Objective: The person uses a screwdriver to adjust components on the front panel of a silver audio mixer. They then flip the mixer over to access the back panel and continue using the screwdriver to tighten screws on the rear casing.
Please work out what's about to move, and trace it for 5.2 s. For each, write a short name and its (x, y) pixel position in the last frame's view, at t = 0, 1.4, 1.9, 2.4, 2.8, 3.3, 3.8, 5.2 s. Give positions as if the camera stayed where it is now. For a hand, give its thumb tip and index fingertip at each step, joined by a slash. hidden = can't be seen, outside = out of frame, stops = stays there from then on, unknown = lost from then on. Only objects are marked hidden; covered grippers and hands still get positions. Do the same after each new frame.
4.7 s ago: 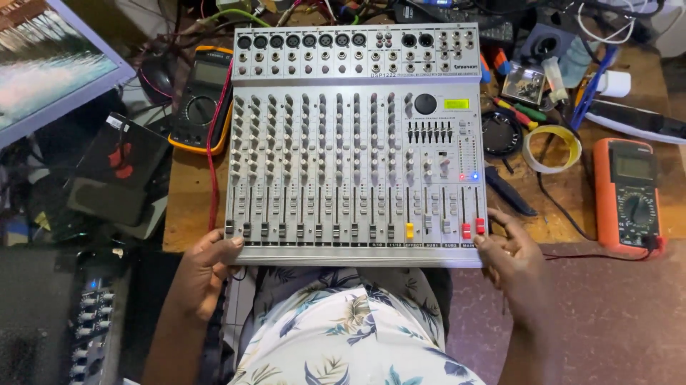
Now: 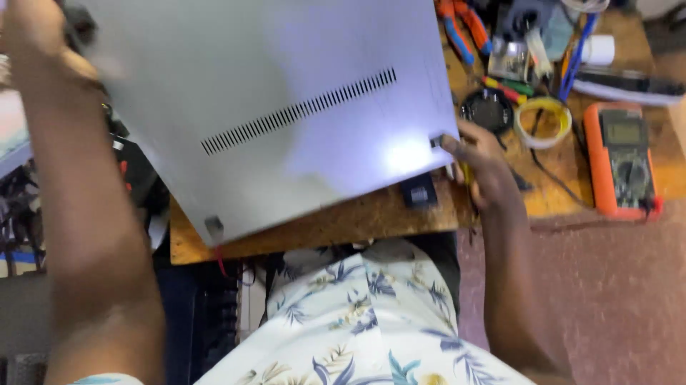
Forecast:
silver audio mixer: (273, 91) (346, 168) (334, 146) (353, 159) (356, 157) (355, 153) (349, 150) (349, 171)
black remote control: (419, 192) (452, 282) (522, 340) (587, 119) outside hidden hidden hidden
yellow-handled screwdriver: (465, 176) (462, 324) (521, 280) (594, 226) (568, 217) (538, 206) (510, 196) hidden
left hand: outside (230, 85)/(223, 81) (224, 68)/(213, 68) (249, 97)/(253, 100) (245, 109)/(237, 98) (245, 105)/(237, 94) (246, 112)/(245, 104) (249, 126)/(244, 116)
right hand: (444, 143)/(427, 127) (455, 275)/(447, 275) outside (598, 158)/(579, 173) outside (478, 4)/(469, 15) (483, 173)/(477, 193) (516, 112)/(510, 108)

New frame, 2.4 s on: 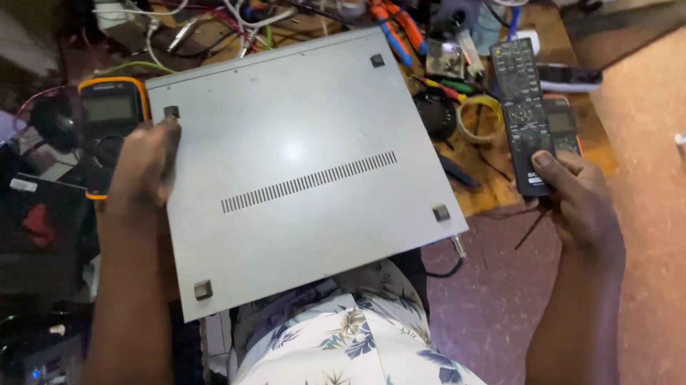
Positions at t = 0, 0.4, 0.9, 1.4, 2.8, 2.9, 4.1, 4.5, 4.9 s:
silver audio mixer: (302, 171) (306, 171) (304, 169) (293, 168) (298, 188) (298, 189) (305, 189) (299, 184) (298, 186)
black remote control: (522, 115) outside hidden hidden hidden hidden hidden hidden hidden
yellow-handled screwdriver: (538, 219) (515, 213) (486, 206) (459, 198) hidden hidden (487, 225) (509, 210) (522, 173)
left hand: (173, 118)/(180, 120) (169, 134)/(160, 119) (167, 129)/(158, 116) (171, 137)/(170, 126) (176, 153)/(169, 140) (176, 154)/(170, 140) (183, 176)/(161, 150) stops
right hand: (535, 153)/(520, 167) outside (404, 6)/(397, 18) (431, 178)/(429, 196) (457, 109)/(452, 105) (455, 114)/(453, 104) (453, 255)/(450, 220) (470, 210)/(463, 193) (455, 108)/(450, 103)

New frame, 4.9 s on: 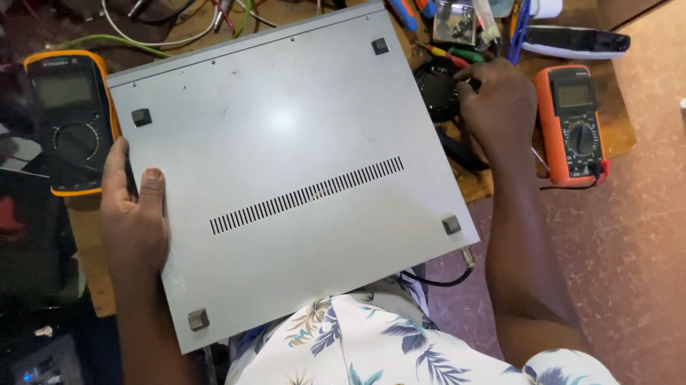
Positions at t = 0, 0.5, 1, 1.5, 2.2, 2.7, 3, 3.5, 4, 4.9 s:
yellow-handled screwdriver: (536, 155) (537, 141) (529, 142) (530, 149) (461, 157) (385, 165) (483, 170) (470, 132) outside outside
small screw: hidden hidden hidden hidden hidden (332, 144) hidden hidden hidden outside
left hand: (150, 169)/(120, 140) (147, 165)/(116, 136) (146, 165)/(113, 136) (147, 166)/(116, 136) (141, 165)/(111, 137) (323, 147)/(339, 156) (326, 127)/(318, 130) (363, 14)/(364, 16) (366, 0)/outside (363, 9)/outside
right hand: (464, 80)/(458, 74) (452, 85)/(454, 76) (441, 85)/(438, 77) (428, 105)/(432, 102) (444, 90)/(442, 94) (343, 140)/(348, 140) (473, 102)/(455, 100) (445, 119)/(451, 109) outside outside

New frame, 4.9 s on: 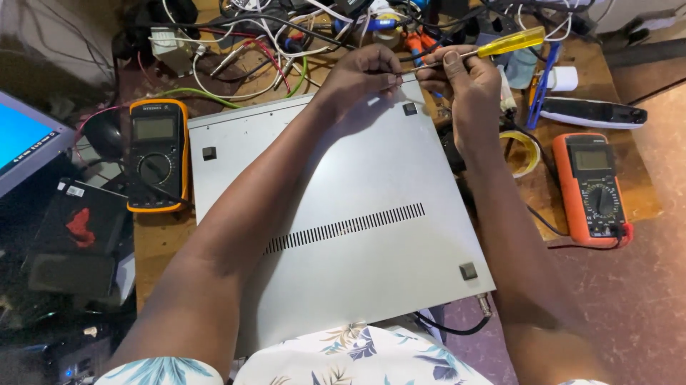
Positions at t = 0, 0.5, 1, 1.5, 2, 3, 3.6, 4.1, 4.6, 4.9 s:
yellow-handled screwdriver: (479, 51) (559, 169) (567, 184) (549, 157) (516, 149) (511, 149) (523, 152) (531, 157) (531, 164) (521, 153)
small screw: (401, 74) hidden hidden hidden hidden hidden hidden hidden (441, 136) (426, 140)
left hand: (397, 81)/(399, 73) (434, 127)/(445, 133) (432, 125)/(433, 136) (447, 117)/(441, 130) (444, 124)/(458, 123) (444, 131)/(449, 135) (440, 125)/(449, 125) (453, 128)/(449, 129) (442, 140)/(448, 137) (423, 140)/(428, 134)
right hand: (452, 51)/(437, 59) (530, 173)/(517, 176) (534, 177)/(522, 176) (531, 138)/(523, 138) (500, 130)/(492, 133) (495, 130)/(487, 132) (509, 132)/(498, 135) (516, 135)/(503, 135) (513, 144)/(504, 149) (494, 136)/(487, 137)

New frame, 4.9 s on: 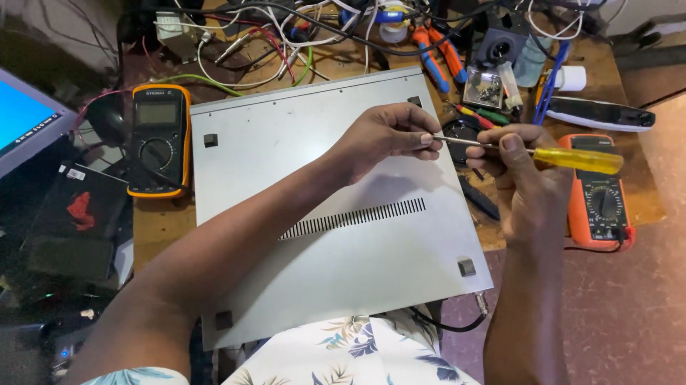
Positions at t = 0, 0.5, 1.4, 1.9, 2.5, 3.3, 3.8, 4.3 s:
yellow-handled screwdriver: (533, 153) (455, 8) (550, 115) (545, 95) (487, 26) (478, 27) (460, 38) (459, 35)
left hand: (432, 137)/(437, 131) (416, 71)/(418, 65) (399, 74)/(398, 82) (400, 73)/(400, 88) (416, 77)/(410, 90) (412, 75)/(421, 81) (407, 76)/(413, 82) (403, 78)/(410, 82)
right hand: (505, 135)/(497, 135) (431, 26)/(434, 28) (500, 124)/(499, 127) (497, 104)/(495, 105) (450, 42)/(444, 46) (444, 42)/(440, 47) (432, 51)/(427, 53) (434, 51)/(428, 52)

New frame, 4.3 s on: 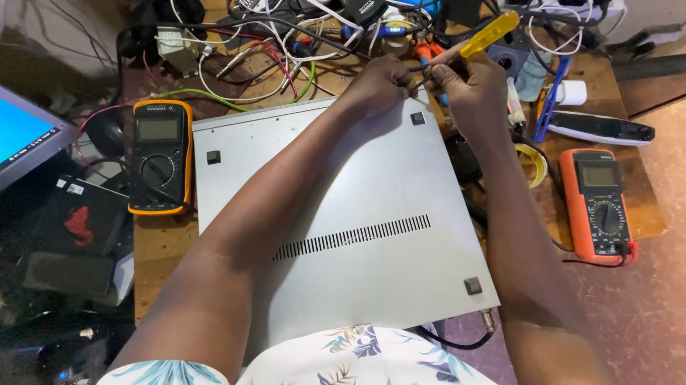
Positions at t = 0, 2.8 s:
yellow-handled screwdriver: (464, 51) (440, 65)
right hand: (438, 66)/(432, 67) (437, 28)/(470, 36)

